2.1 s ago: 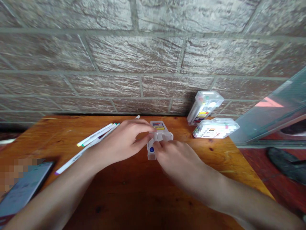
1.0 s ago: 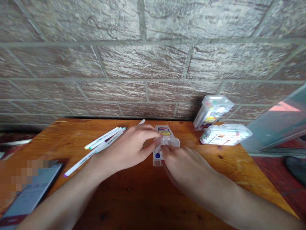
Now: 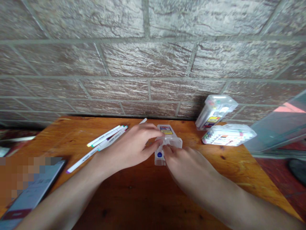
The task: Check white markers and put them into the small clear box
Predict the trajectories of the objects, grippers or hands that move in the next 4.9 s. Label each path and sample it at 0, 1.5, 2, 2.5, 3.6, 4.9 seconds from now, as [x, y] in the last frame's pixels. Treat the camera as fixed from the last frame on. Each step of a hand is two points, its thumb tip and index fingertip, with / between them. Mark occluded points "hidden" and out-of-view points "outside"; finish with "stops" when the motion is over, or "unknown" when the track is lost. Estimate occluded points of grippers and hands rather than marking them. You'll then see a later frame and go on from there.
left hand: [160, 141]/[166, 143] [146, 146]/[151, 140] [148, 148]/[154, 143] [151, 149]/[154, 145] [150, 150]/[155, 147] [153, 151]/[156, 148]
right hand: [175, 158]/[164, 154] [172, 163]/[160, 150] [175, 170]/[162, 154] [173, 161]/[161, 154] [177, 177]/[161, 153] [172, 156]/[163, 156]

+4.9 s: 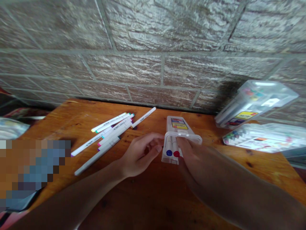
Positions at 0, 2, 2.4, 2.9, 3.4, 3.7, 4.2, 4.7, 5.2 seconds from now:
white marker with yellow ends: [144, 117] [144, 117] [144, 117] [144, 117] [144, 117] [144, 116] [144, 108] [198, 182] [192, 167]
left hand: [161, 146]/[166, 143] [161, 146]/[165, 142] [159, 145]/[163, 139] [159, 142]/[162, 137] [148, 129]/[151, 131] [142, 122]/[145, 116] [138, 114]/[144, 108] [165, 173]/[187, 178] [155, 161]/[165, 154]
right hand: [185, 155]/[174, 154] [179, 153]/[175, 155] [181, 156]/[177, 153] [191, 182]/[185, 184] [185, 180]/[181, 198] [188, 168]/[193, 186] [236, 151]/[231, 164] [225, 202]/[217, 170] [235, 176]/[219, 164]

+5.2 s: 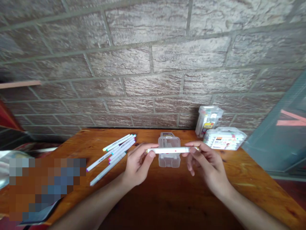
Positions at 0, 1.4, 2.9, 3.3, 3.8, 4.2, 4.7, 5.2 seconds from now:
left hand: [153, 152]/[158, 147] [155, 151]/[155, 147] [159, 149]/[159, 152] [162, 154]/[160, 152] [162, 152]/[159, 153] [156, 148]/[159, 151] [162, 155]/[161, 154] [159, 150]/[161, 153]
right hand: [190, 148]/[186, 147] [186, 151]/[182, 149] [184, 150]/[184, 153] [183, 151]/[181, 151] [182, 152]/[180, 153] [185, 149]/[180, 150] [180, 155]/[178, 151] [183, 152]/[180, 153]

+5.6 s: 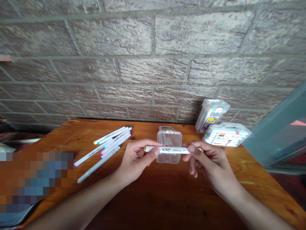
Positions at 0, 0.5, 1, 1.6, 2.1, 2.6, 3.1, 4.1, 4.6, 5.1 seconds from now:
left hand: [161, 149]/[162, 147] [162, 150]/[163, 147] [156, 146]/[161, 145] [154, 144]/[161, 145] [154, 145]/[161, 145] [160, 148]/[162, 146] [162, 151]/[162, 146] [161, 148]/[162, 145] [160, 147]/[160, 152] [161, 151]/[162, 149]
right hand: [189, 146]/[186, 152] [186, 149]/[183, 148] [188, 147]/[185, 150] [189, 147]/[185, 152] [192, 145]/[184, 147] [189, 147]/[184, 148] [186, 149]/[182, 145] [184, 151]/[180, 146] [185, 150]/[181, 152] [185, 151]/[182, 150]

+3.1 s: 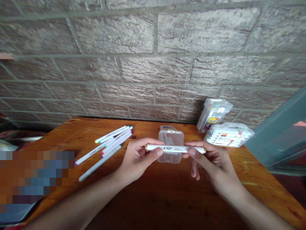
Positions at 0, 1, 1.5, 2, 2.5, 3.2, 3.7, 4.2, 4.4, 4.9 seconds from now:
left hand: [164, 150]/[164, 146] [163, 148]/[164, 145] [162, 147]/[162, 152] [163, 151]/[164, 149] [161, 149]/[160, 153] [166, 156]/[166, 150] [166, 154]/[163, 149] stops
right hand: [189, 149]/[184, 145] [186, 151]/[182, 146] [187, 150]/[183, 152] [188, 151]/[183, 150] [187, 153]/[182, 152] [190, 149]/[186, 148] [187, 154]/[185, 151] [185, 156]/[184, 152] [190, 152]/[185, 150] [188, 153]/[185, 153]

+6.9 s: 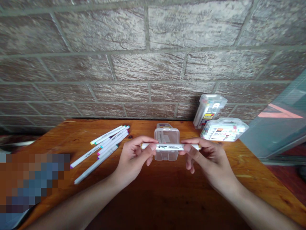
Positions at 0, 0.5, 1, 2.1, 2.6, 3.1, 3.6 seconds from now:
white marker with yellow ends: [170, 147] [171, 144] [170, 141] stops
left hand: [156, 144]/[158, 144] [153, 142]/[157, 140] [149, 138]/[156, 136] [145, 136]/[154, 133] stops
right hand: [183, 146]/[180, 145] [186, 142]/[184, 142] [192, 138]/[186, 139] [195, 138]/[187, 137] [196, 137]/[185, 135] [196, 138]/[187, 134] [197, 135]/[187, 136]

